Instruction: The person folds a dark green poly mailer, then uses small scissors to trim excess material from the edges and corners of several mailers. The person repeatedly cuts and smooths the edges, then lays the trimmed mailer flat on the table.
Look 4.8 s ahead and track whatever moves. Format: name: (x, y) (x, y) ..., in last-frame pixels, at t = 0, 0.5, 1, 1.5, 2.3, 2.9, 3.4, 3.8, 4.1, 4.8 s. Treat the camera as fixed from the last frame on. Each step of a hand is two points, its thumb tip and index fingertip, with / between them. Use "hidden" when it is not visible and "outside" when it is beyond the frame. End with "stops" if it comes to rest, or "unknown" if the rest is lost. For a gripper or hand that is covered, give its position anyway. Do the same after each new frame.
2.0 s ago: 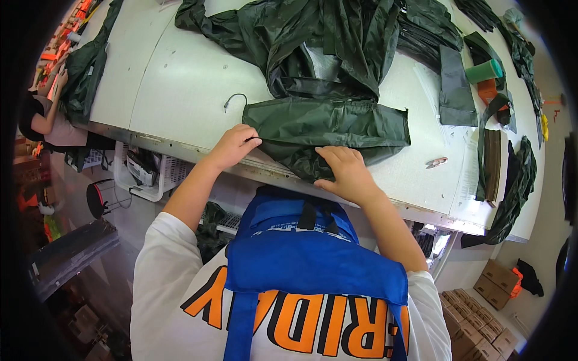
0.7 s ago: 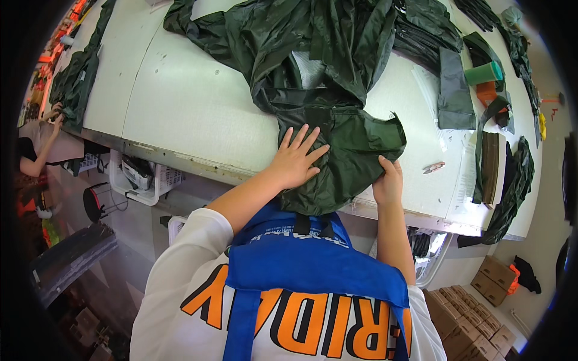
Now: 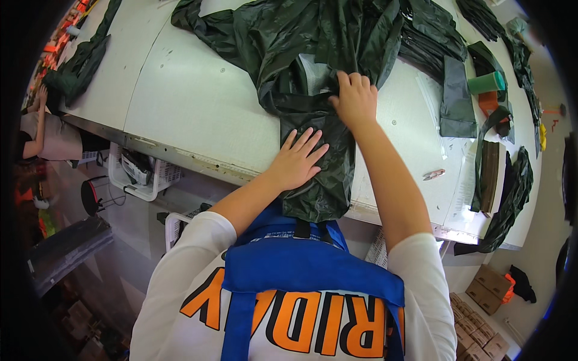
dark green rain jacket: (312, 72) (309, 72) (312, 70) (307, 67) (308, 65) (310, 55) (307, 52) (309, 52) (309, 50) (303, 70)
left hand: (318, 170)/(327, 147) (316, 170)/(326, 150) (314, 177)/(319, 164) (310, 158)/(308, 152) (309, 169)/(313, 161) (312, 157)/(313, 142) (311, 134)/(305, 126) (302, 133)/(303, 116) (299, 126)/(302, 112) (335, 156)/(338, 149)
right hand: (340, 90)/(343, 79) (353, 194)/(343, 177) (333, 156)/(348, 148) (324, 166)/(327, 156) (368, 112)/(368, 112) (329, 146)/(332, 141) (332, 141)/(334, 131) (339, 133)/(341, 120) (343, 135)/(345, 123) (349, 150)/(356, 135)

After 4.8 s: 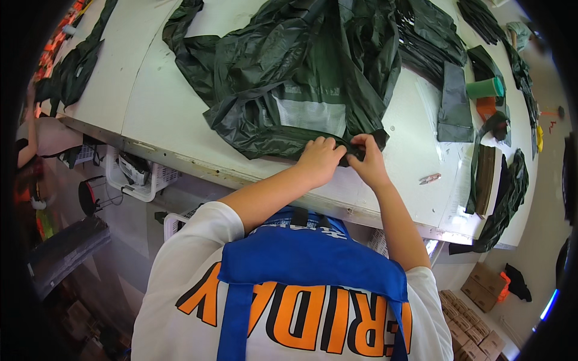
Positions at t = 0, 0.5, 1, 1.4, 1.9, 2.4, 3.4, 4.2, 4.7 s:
dark green rain jacket: (305, 74) (306, 80) (304, 78) (304, 80) (309, 83) (305, 87) (320, 99) (331, 101) (335, 99)
small thread scissors: (430, 179) (430, 179) (430, 179) (430, 179) (430, 179) (438, 178) (373, 218) (379, 177) (382, 164)
left hand: (335, 161)/(339, 155) (347, 173)/(342, 163) (346, 170)/(340, 168) (338, 167)/(331, 167) (267, 138)/(261, 135) (296, 143)/(289, 136) (326, 138)/(312, 134) (322, 131)/(306, 134) (322, 128)/(304, 133)
right hand: (350, 156)/(356, 141) (357, 170)/(357, 155) (356, 172)/(358, 163) (352, 170)/(355, 169) (379, 170)/(378, 162) (436, 186)/(438, 183) (363, 220)/(358, 206) (361, 160)/(366, 159) (377, 169)/(388, 153)

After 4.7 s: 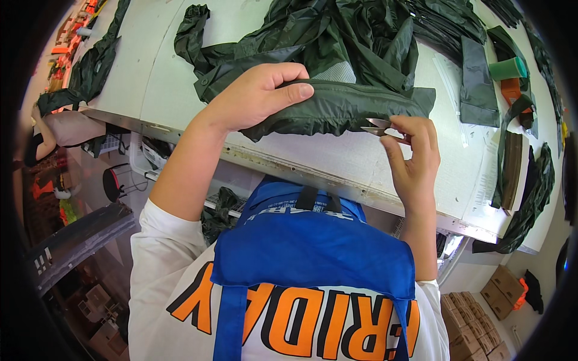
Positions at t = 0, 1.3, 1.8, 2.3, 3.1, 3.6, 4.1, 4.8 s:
dark green rain jacket: (325, 61) (319, 63) (316, 65) (319, 65) (337, 65) stops
small thread scissors: (385, 130) (360, 132) (352, 131) (343, 132) (421, 165) (414, 173) (402, 136) (436, 141)
left hand: (312, 91)/(296, 99) (314, 94)/(300, 104) (317, 99)/(304, 109) (322, 102)/(307, 111) (265, 70)/(284, 69) (269, 78)/(284, 84) (266, 78)/(285, 80) (262, 78)/(281, 79)
right hand: (382, 138)/(393, 119) (362, 141)/(374, 121) (358, 141)/(366, 120) (350, 140)/(356, 121) (397, 130)/(410, 112) (384, 155)/(397, 142) (395, 141)/(409, 130) (419, 140)/(432, 124)

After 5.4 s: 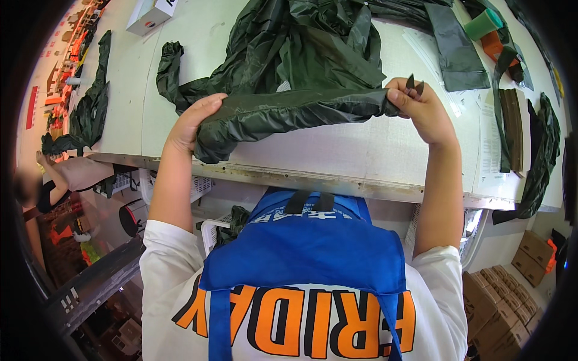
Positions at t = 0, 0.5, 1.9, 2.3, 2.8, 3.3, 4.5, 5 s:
dark green rain jacket: (294, 70) (281, 70) (273, 74) (275, 74) (275, 74) (275, 74) (273, 79) (272, 79)
small thread scissors: (413, 90) (374, 72) (411, 121) (360, 147) (370, 148) (361, 154) (390, 142) (344, 166)
left hand: (217, 100)/(233, 99) (325, 102)/(326, 83) (313, 90)/(295, 112) (313, 89)/(301, 107) (319, 88)/(306, 109) (311, 84)/(314, 98) (316, 88)/(316, 104) (308, 80)/(317, 90)
right hand: (385, 93)/(388, 104) (350, 80)/(354, 92) (367, 102)/(363, 102) (334, 122)/(337, 113) (342, 121)/(348, 120) (327, 146)/(334, 137) (342, 141)/(346, 143) (319, 157)/(324, 154)

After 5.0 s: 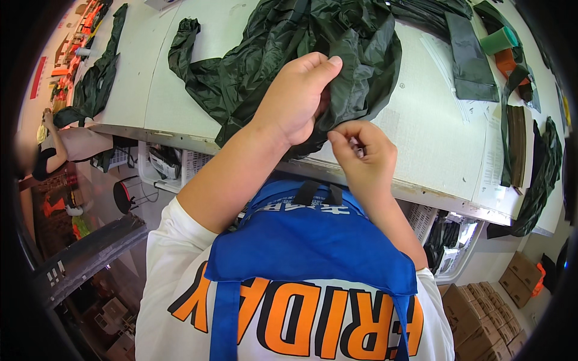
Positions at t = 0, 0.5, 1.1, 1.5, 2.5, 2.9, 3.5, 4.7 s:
dark green rain jacket: (298, 54) (297, 53) (297, 53) (295, 52) (295, 47) (297, 43) (332, 78) (331, 84)
small thread scissors: (359, 149) (359, 149) (388, 152) (379, 141) (367, 114) (356, 116) (446, 128) (432, 150)
left hand: (334, 60)/(341, 71) (331, 58)/(343, 67) (326, 56)/(340, 64) (327, 58)/(341, 64) (322, 44)/(344, 49) (324, 43)/(345, 49) (296, 70)/(300, 58) (208, 84)/(201, 76)
right hand: (335, 138)/(340, 135) (334, 139)/(340, 135) (345, 140)/(351, 140) (347, 135)/(350, 137) (367, 124)/(379, 103) (352, 126)/(362, 105) (426, 113)/(429, 110) (415, 139)/(413, 132)

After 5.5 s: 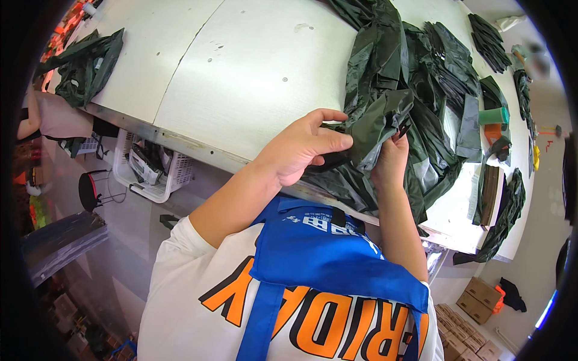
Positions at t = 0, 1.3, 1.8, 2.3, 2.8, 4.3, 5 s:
dark green rain jacket: (384, 122) (415, 145) (422, 147) (421, 152) (422, 155) (430, 156) (429, 154)
small thread scissors: (402, 129) (419, 171) (394, 167) (400, 177) (402, 198) (434, 190) (398, 186)
left hand: (343, 135)/(340, 120) (368, 135)/(352, 128) (374, 142)/(357, 134) (369, 144)/(353, 136) (369, 150)/(351, 143) (386, 169)/(376, 141) (384, 170)/(372, 134)
right hand: (377, 125)/(380, 112) (407, 176)/(415, 154) (388, 178)/(402, 162) (390, 185)/(405, 168) (384, 184)/(397, 174) (405, 184)/(406, 182) (390, 195)/(409, 181)

